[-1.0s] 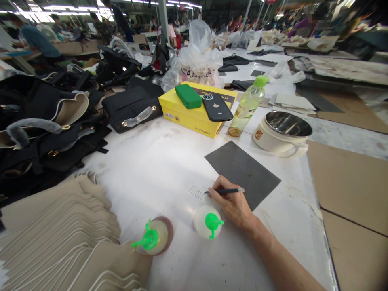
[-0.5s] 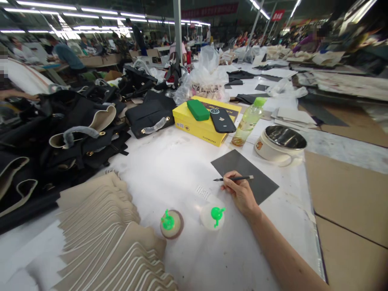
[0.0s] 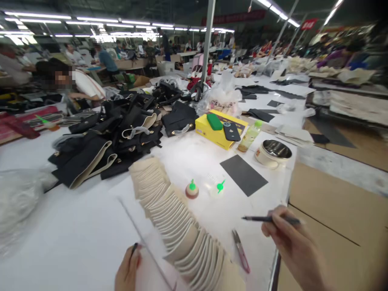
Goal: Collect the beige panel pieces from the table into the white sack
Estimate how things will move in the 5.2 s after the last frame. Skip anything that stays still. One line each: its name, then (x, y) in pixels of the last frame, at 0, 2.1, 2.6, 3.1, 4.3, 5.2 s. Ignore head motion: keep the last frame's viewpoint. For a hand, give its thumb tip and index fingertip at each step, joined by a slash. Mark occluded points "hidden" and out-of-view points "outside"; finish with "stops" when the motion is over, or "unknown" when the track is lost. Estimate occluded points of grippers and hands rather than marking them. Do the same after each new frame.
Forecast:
bunch of beige panels: (213, 271) (213, 271) (213, 271) (230, 282) (220, 290) (215, 287)
left hand: (140, 250)/(145, 250) outside outside outside outside/(202, 283) outside/(190, 267)

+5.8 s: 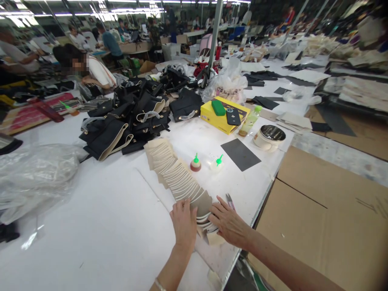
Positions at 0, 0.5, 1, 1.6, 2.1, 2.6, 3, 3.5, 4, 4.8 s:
bunch of beige panels: (209, 224) (211, 222) (210, 225) outside hidden hidden hidden hidden hidden hidden
bunch of beige panels: (193, 196) (193, 196) (193, 196) (193, 196) (193, 196) (193, 196) (196, 208) stops
left hand: (193, 209)/(192, 201) (208, 228)/(208, 218) (213, 237)/(213, 227) outside/(208, 267) (199, 272)/(195, 256) (190, 211)/(188, 200) (190, 211)/(188, 205) (191, 203)/(183, 193) (182, 192)/(180, 187) (178, 189)/(179, 187)
right hand: (216, 229)/(211, 222) (216, 229)/(208, 215) (220, 232)/(217, 231) outside unknown

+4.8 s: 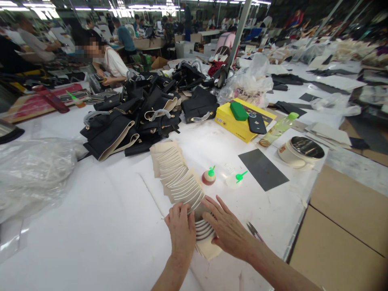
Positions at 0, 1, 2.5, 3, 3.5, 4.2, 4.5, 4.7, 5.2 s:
bunch of beige panels: (187, 192) (187, 192) (187, 192) (187, 192) (191, 198) (193, 207) (194, 209) stops
left hand: (189, 212)/(191, 209) (195, 221)/(196, 215) outside outside (182, 209)/(182, 197) (188, 200)/(180, 188) (190, 202)/(184, 196) (184, 195)/(179, 186) (181, 192)/(177, 186)
right hand: (213, 235)/(205, 222) (212, 238)/(199, 211) unknown

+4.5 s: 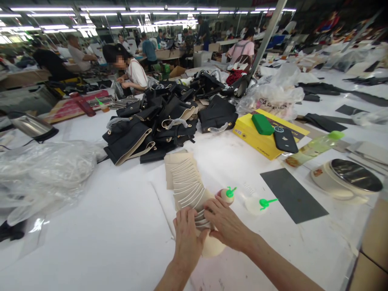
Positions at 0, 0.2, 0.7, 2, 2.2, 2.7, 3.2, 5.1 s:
bunch of beige panels: (207, 233) (208, 236) (209, 235) (209, 234) (209, 234) (215, 246) (213, 248) outside
left hand: (205, 228)/(199, 219) (199, 219)/(194, 207) (195, 213)/(192, 205) (195, 215)/(197, 207) (197, 218)/(199, 206) (210, 235)/(218, 238) (188, 205)/(187, 196) unknown
right hand: (211, 228)/(206, 221) (216, 232)/(207, 221) (212, 238)/(202, 216) (220, 243)/(207, 215) (222, 245)/(208, 217) (223, 254)/(212, 229) (219, 263)/(217, 245) unknown

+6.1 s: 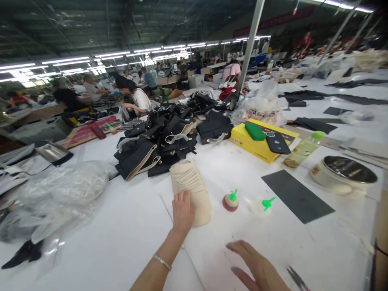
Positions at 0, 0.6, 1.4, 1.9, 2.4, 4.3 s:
bunch of beige panels: (195, 204) (198, 206) (195, 206) (195, 207) (193, 205) outside
left hand: (191, 207)/(189, 193) (192, 205)/(192, 200) (184, 190)/(185, 182) (186, 195)/(186, 190) (183, 185)/(183, 179) outside

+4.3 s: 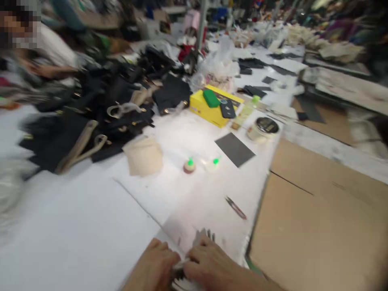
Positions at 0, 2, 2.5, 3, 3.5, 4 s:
bunch of beige panels: (144, 156) (144, 156) (151, 161) (153, 166) (154, 173) (153, 173)
left hand: (178, 274)/(175, 283) (118, 180)/(119, 172) (139, 161)/(133, 151) (138, 158)/(136, 152) (137, 158)/(135, 152) (136, 160)/(136, 166)

